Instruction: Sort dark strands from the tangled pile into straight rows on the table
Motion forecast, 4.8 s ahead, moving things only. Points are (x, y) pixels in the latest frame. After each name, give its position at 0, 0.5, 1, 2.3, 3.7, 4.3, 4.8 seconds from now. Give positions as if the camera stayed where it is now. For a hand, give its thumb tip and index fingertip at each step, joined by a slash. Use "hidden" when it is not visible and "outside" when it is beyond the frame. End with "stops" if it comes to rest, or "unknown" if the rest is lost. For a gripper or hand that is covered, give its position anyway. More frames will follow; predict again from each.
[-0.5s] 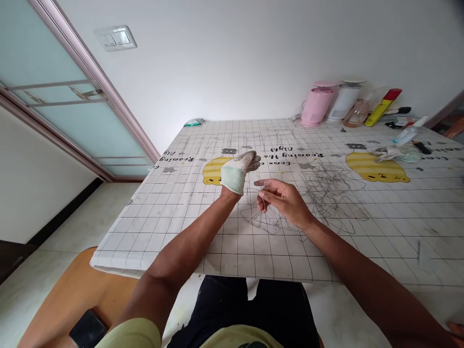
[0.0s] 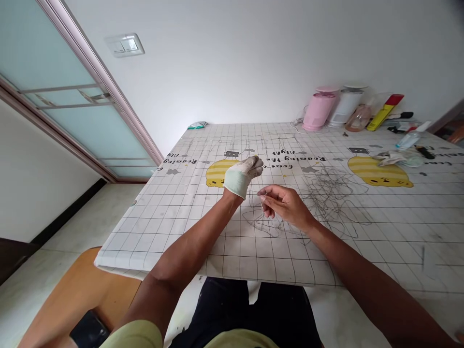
thin dark strand: (259, 180) (257, 181) (238, 178) (228, 172) (201, 155) (203, 155) (205, 153)
right hand: (262, 195)/(258, 196) (256, 190)/(261, 202) (235, 178)/(243, 188) (235, 151)/(235, 155) (198, 155)/(199, 158) (202, 155)/(202, 158) (204, 155)/(205, 157)

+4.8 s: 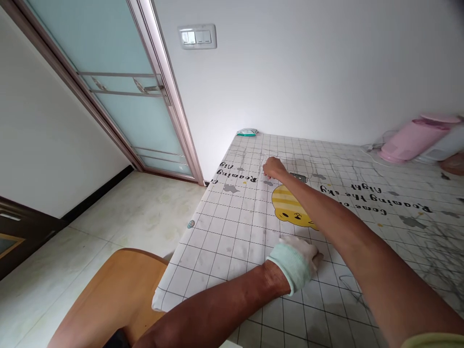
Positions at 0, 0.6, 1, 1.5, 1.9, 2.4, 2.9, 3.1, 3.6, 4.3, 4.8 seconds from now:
thin dark strand: hidden hidden hidden hidden hidden hidden (379, 250) (367, 251) (367, 246) (376, 246) (369, 244)
left hand: (320, 256)/(308, 263) (319, 257)/(308, 263) (306, 244)/(303, 248) (289, 226)/(287, 229) (288, 221)/(285, 222) (346, 219)/(340, 222) (361, 233)/(358, 231) (350, 233)/(346, 228) (356, 246)/(348, 245) (367, 257)/(343, 246) (364, 253)/(342, 245)
right hand: (263, 172)/(264, 174) (260, 170)/(263, 171) (300, 179)/(304, 185) (377, 249)/(383, 253) (389, 257)/(399, 267) (397, 266)/(408, 276) (404, 258)/(400, 255) (395, 269)/(388, 267) (387, 252)/(387, 258) (397, 242)/(389, 244) (384, 245)/(386, 251)

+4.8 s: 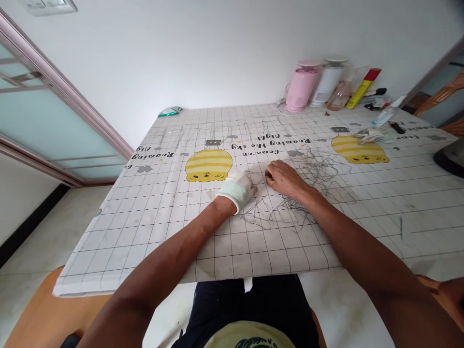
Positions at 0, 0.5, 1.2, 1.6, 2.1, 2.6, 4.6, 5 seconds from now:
thin dark strand: (260, 180) (258, 165) (257, 165) (257, 164) (252, 172) (246, 177) (237, 181) (238, 180)
left hand: (257, 187)/(247, 188) (245, 164)/(240, 154) (241, 169)/(245, 167) (245, 171)/(249, 162) (247, 160)/(246, 172) (240, 157)/(233, 169) (231, 164)/(228, 180) (229, 161)/(225, 175)
right hand: (268, 176)/(269, 181) (277, 165)/(274, 169) (270, 156)/(264, 174) (262, 166)/(263, 177) (256, 173)/(258, 183) (268, 165)/(268, 179) (249, 191)/(246, 188) (252, 191)/(250, 192)

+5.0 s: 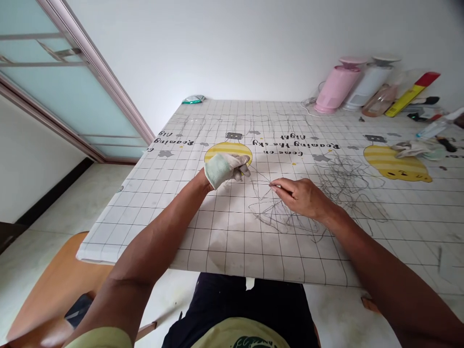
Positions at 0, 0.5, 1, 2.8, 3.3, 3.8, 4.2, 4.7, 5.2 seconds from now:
thin dark strand: (260, 177) (250, 160) (240, 167) hidden hidden hidden hidden hidden hidden
left hand: (253, 156)/(246, 170) (221, 154)/(225, 165) (228, 174)/(230, 183) (235, 177)/(234, 186) (222, 165)/(221, 176) (215, 162)/(216, 172) (256, 173)/(255, 179) (253, 172)/(260, 159) (258, 174)/(265, 167)
right hand: (272, 190)/(269, 191) (278, 167)/(278, 172) (262, 169)/(262, 175) (227, 132)/(235, 136) (277, 181)/(279, 186) (273, 183)/(271, 186) (286, 174)/(285, 175) (280, 177)/(281, 177) (269, 188)/(275, 189)

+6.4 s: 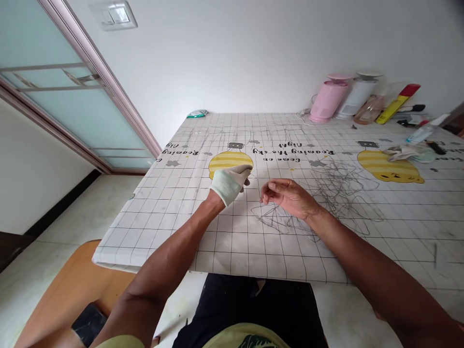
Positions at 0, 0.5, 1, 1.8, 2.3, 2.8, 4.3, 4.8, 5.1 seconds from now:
thin dark strand: (257, 181) (257, 189) (255, 184) (258, 175) (257, 182) (249, 169) (250, 163) (238, 156) (240, 147)
left hand: (248, 170)/(255, 171) (242, 181)/(248, 180) (244, 180)/(246, 185) (244, 173)/(247, 167) (242, 177)/(249, 173) (226, 151)/(233, 153) (242, 182)/(244, 184) (244, 183)/(244, 185) (245, 184)/(245, 188)
right hand: (269, 184)/(263, 193) (266, 196)/(262, 201) (265, 194)/(259, 196) (270, 182)/(266, 186) (266, 192)/(264, 195) (270, 182)/(267, 188) (256, 150)/(256, 153) (234, 133)/(235, 136) (234, 139)/(237, 141)

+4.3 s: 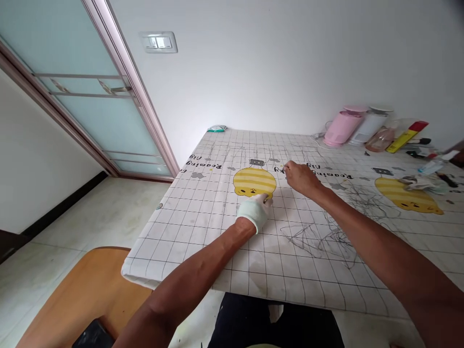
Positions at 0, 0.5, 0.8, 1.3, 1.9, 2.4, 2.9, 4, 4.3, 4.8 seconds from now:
thin dark strand: (277, 182) (263, 173) (262, 164) hidden hidden hidden hidden hidden hidden hidden
left hand: (269, 200)/(270, 201) (271, 201)/(270, 203) (272, 202)/(270, 206) (270, 200)/(270, 204) (263, 195)/(264, 197) (260, 194)/(262, 199) (292, 197)/(290, 203) (282, 197)/(284, 202) (283, 199)/(284, 205) (285, 205)/(289, 205)
right hand: (284, 170)/(283, 173) (258, 150)/(258, 153) (257, 156)/(259, 158) (261, 164)/(262, 164) (300, 207)/(300, 208) (299, 218)/(301, 222) (299, 202)/(302, 205) (303, 211)/(302, 215) (305, 214)/(302, 217) (303, 215)/(302, 223)

